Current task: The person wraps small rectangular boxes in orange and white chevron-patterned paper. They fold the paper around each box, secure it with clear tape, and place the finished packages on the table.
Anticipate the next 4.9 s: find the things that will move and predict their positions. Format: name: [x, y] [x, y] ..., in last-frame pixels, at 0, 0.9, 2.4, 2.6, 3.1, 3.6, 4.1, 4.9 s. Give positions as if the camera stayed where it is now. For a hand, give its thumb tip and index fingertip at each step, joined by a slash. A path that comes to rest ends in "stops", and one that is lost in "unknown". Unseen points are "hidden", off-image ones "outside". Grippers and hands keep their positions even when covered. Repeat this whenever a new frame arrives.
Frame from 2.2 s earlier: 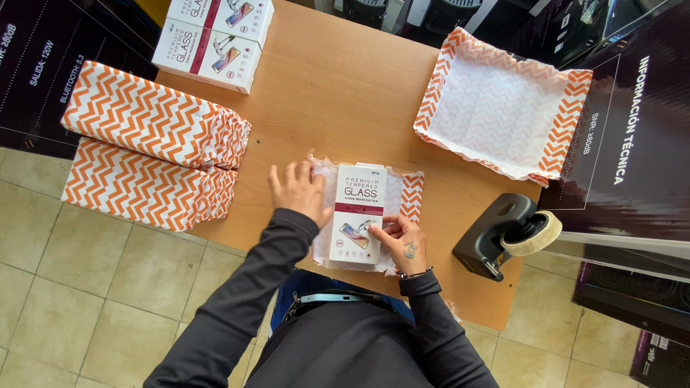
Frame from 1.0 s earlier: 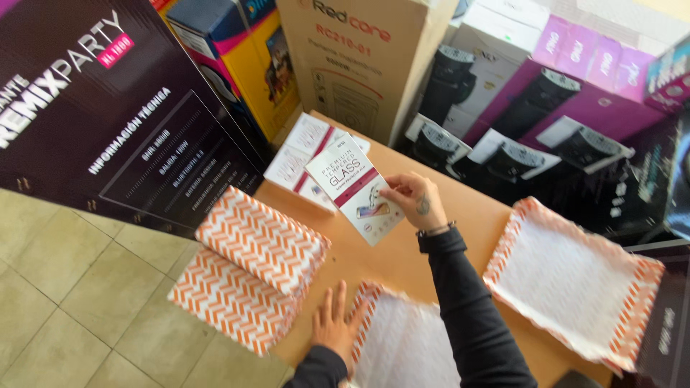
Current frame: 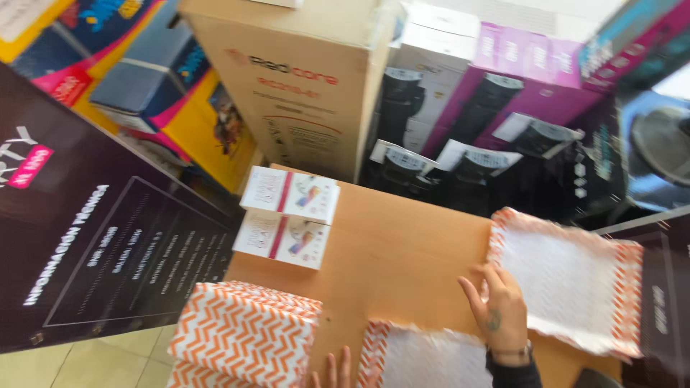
orange chevron wrapping paper sheet: [427, 364] [499, 343] [572, 282] stops
box wrapped in orange chevron paper: [241, 334] [241, 334] [241, 334] [249, 323] outside [427, 386] outside outside
left hand: [374, 371]/[387, 361] [436, 333]/[422, 302] [161, 356]/[149, 322] [187, 334]/[151, 309] outside outside/[396, 384] outside outside
right hand: [455, 283]/[462, 272] outside outside/[318, 349] [306, 373]/[318, 334] outside outside outside outside

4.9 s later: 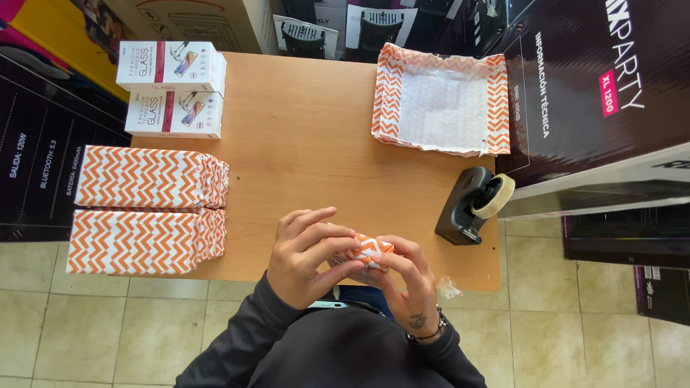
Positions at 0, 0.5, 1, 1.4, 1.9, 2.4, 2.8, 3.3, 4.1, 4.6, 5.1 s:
box wrapped in orange chevron paper: [360, 253] [350, 244] [358, 244] [345, 247] [336, 259] [342, 258] [349, 265] [319, 251] [343, 263] [330, 273] [324, 242]
piece of clear tape: hidden hidden hidden hidden hidden [348, 247] [411, 240] [452, 290] hidden hidden hidden
left hand: [362, 259]/[355, 247] [331, 259]/[327, 256] [313, 248]/[309, 246] [306, 235]/[306, 237] [329, 268]/[333, 233] [350, 272]/[348, 244] [351, 277]/[350, 246] [328, 266]/[321, 234] [348, 276]/[345, 250] [337, 292]/[337, 257] [345, 266]/[340, 254]
right hand: [375, 270]/[374, 258] [341, 270]/[334, 271] [330, 263]/[319, 264] [344, 268]/[344, 261] [339, 273]/[339, 249] [348, 257]/[347, 259] [429, 234]/[425, 232] [470, 289]/[469, 290] [358, 270]/[364, 264] [344, 277]/[347, 276] [350, 262]/[349, 265]

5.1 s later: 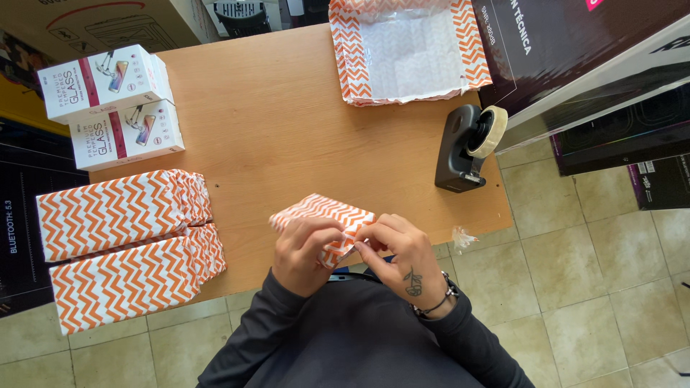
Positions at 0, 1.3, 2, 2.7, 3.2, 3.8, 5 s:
box wrapped in orange chevron paper: [323, 226] [352, 237] [356, 235] [351, 243] [353, 238] [349, 231] [336, 244]
left hand: [352, 247]/[343, 236] [355, 263]/[326, 244] [343, 238]/[340, 242] [340, 246]/[328, 255] [350, 269]/[344, 222] [347, 249]/[330, 251] [344, 254]/[331, 251]
right hand: [356, 241]/[355, 244] [358, 249]/[366, 227] [358, 248]/[365, 244] [356, 253]/[351, 252] [362, 250]/[362, 246] [347, 238]/[349, 236] [338, 236]/[347, 238]

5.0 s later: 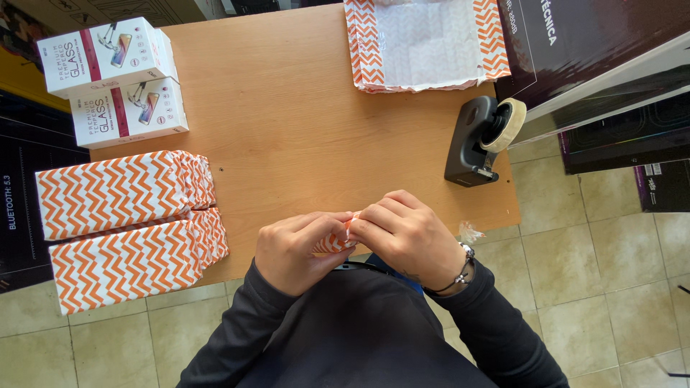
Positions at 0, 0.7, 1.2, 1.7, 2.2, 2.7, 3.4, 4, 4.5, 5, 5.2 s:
box wrapped in orange chevron paper: [345, 235] [347, 231] [348, 230] [346, 231] [339, 212] [326, 216] [321, 211] [323, 208] stops
left hand: [352, 245]/[340, 241] [353, 242]/[339, 232] [354, 240]/[343, 238] [350, 236]/[348, 234] [347, 226]/[355, 198] [373, 234]/[354, 227] [353, 231]/[350, 231] [352, 230]/[349, 232] [353, 232]/[350, 233] [350, 222]/[350, 226] [355, 223]/[352, 227]
right hand: [349, 227]/[357, 230] [358, 232]/[360, 218] [364, 226]/[366, 227] [363, 224]/[367, 228] [364, 211]/[365, 217] [365, 212]/[360, 217] [359, 220]/[357, 224] [360, 219]/[357, 225] stops

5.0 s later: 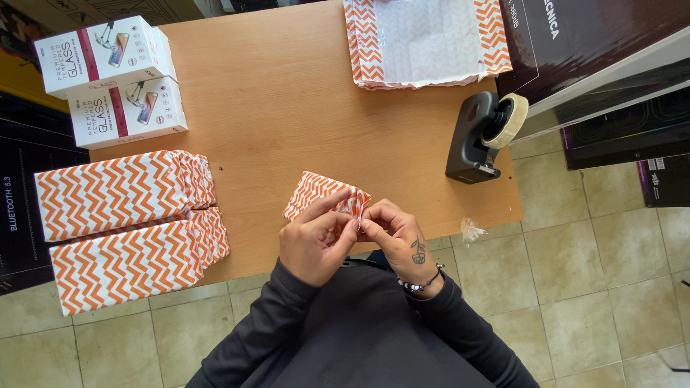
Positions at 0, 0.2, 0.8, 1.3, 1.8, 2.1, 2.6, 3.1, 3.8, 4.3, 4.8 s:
box wrapped in orange chevron paper: [328, 206] [329, 206] [324, 201] [324, 199] [321, 194] [316, 191] [314, 191] [345, 207] [335, 211] [342, 208] [353, 209]
piece of clear tape: hidden hidden [360, 215] [359, 216] [371, 226] [439, 229] [453, 236] hidden hidden hidden hidden
left hand: [353, 223]/[353, 226] [357, 224]/[355, 227] [354, 227]/[347, 231] [352, 227]/[345, 232] [344, 213]/[337, 217] [328, 210]/[322, 210] [330, 213]/[324, 216] [353, 237]/[347, 237] [331, 230]/[332, 237] [324, 226]/[308, 231] [330, 252]/[327, 226]
right hand: [360, 219]/[358, 226] [362, 220]/[359, 230] [362, 221]/[360, 228] [362, 222]/[361, 231] [381, 228]/[380, 236] [439, 227]/[437, 233] [441, 237]/[454, 234] [362, 236]/[360, 223] [354, 228]/[363, 236] [366, 225]/[375, 236] [372, 232]/[387, 240]

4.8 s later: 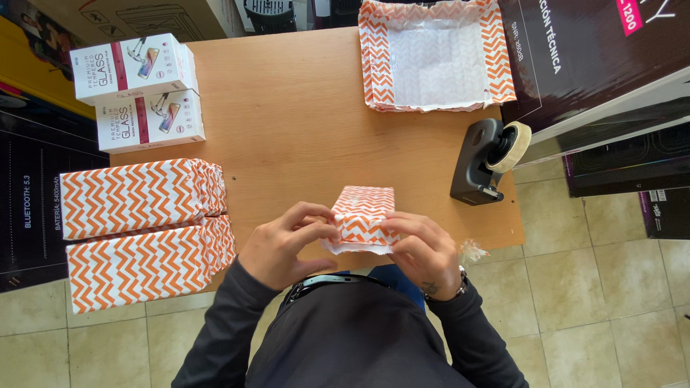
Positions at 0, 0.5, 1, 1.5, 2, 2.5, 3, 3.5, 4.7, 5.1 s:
box wrapped in orange chevron paper: [362, 219] [363, 227] [353, 227] [354, 230] [354, 232] [354, 237] [348, 230] [350, 228] [357, 225] [353, 223]
strip of clear tape: hidden hidden hidden hidden hidden hidden hidden [371, 216] [400, 224] [471, 246]
left hand: [338, 260]/[336, 234] [302, 206]/[307, 202] [345, 210]/[349, 204] [336, 250]/[340, 206] [340, 251]/[332, 213] [352, 228]/[345, 219] [359, 224]/[351, 222] [358, 227]/[355, 216] [364, 208]/[356, 180] [358, 208]/[353, 181]
right hand: [381, 242]/[395, 251] [358, 254]/[380, 208] [379, 231]/[369, 216] [379, 227]/[374, 216] [379, 226]/[377, 214] [378, 225]/[374, 214] [376, 224]/[373, 213] [375, 219]/[375, 206] [396, 223]/[398, 223] [476, 242]/[480, 242]

